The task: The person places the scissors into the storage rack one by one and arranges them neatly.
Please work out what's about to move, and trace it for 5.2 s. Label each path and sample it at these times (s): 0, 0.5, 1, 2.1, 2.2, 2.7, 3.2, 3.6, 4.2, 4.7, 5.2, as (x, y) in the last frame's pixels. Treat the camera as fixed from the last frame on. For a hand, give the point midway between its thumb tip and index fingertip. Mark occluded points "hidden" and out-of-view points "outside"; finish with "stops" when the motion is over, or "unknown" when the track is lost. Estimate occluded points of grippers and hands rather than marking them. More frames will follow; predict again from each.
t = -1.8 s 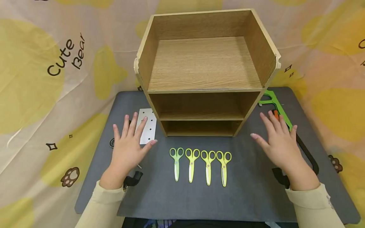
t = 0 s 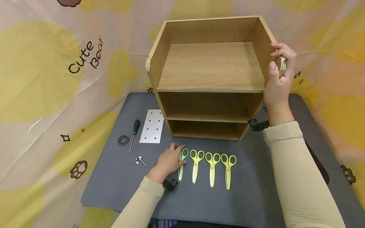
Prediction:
green scissors: (181, 161) (180, 163) (174, 163) (175, 139) (174, 135) (177, 103) (175, 88) (172, 82) (168, 76) (169, 74) (171, 73)
left hand: (183, 154) (181, 154) (175, 155) (170, 140) (168, 136) (168, 110) (176, 96) (175, 90) (175, 88) stops
right hand: (272, 58) (271, 58) (271, 58) (276, 54) (275, 54) (275, 57) (276, 60) (269, 64) (265, 70) (266, 69) (267, 68)

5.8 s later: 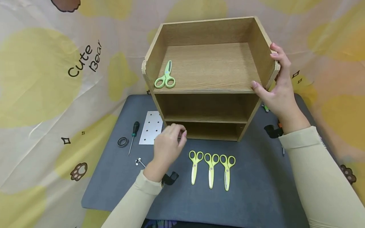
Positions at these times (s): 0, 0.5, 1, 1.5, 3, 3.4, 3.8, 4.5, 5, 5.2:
yellow scissors: (195, 165) (195, 165) (195, 167) (191, 167) (194, 133) (191, 107) (192, 91) (191, 75) stops
left hand: (183, 131) (197, 154) (198, 158) (194, 159) (191, 139) (191, 115) (192, 98) (195, 89) stops

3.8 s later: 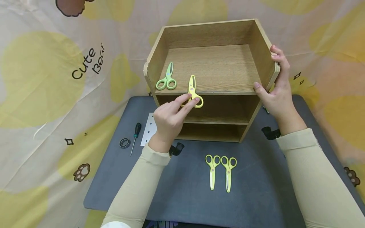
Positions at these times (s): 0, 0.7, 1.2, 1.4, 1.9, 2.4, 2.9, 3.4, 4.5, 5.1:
yellow scissors: (192, 92) (192, 77) stops
yellow scissors: (213, 170) (213, 170) (213, 170) (213, 170) (213, 170) (213, 170) (213, 170) (212, 172) (208, 156) (217, 140)
left hand: (193, 99) (196, 90) (196, 89) (195, 89) (208, 135) (209, 157) (215, 162) (214, 162) (211, 152) (215, 144)

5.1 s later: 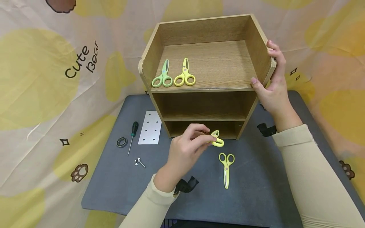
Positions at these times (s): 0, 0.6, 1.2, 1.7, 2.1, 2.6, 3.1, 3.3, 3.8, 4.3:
yellow scissors: (214, 138) (214, 115) (210, 88) (214, 77) (214, 77) (210, 73) (207, 72) stops
left hand: (212, 142) (206, 120) (205, 96) (211, 88) (216, 93) (220, 88) (218, 87) (218, 87) (226, 122) (224, 150)

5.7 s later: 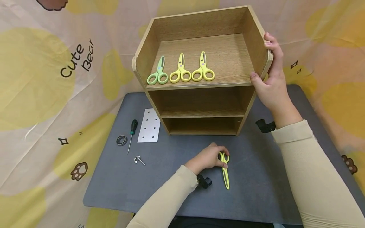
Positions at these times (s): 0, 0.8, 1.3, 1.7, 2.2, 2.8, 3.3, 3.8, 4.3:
yellow scissors: (225, 168) (225, 165) (234, 153) (235, 143) (235, 129) (229, 95) (232, 74) (230, 66) (226, 66)
left hand: (226, 162) (229, 158) (242, 149) (242, 150) (243, 142) (238, 107) (233, 88) (237, 84) (239, 85)

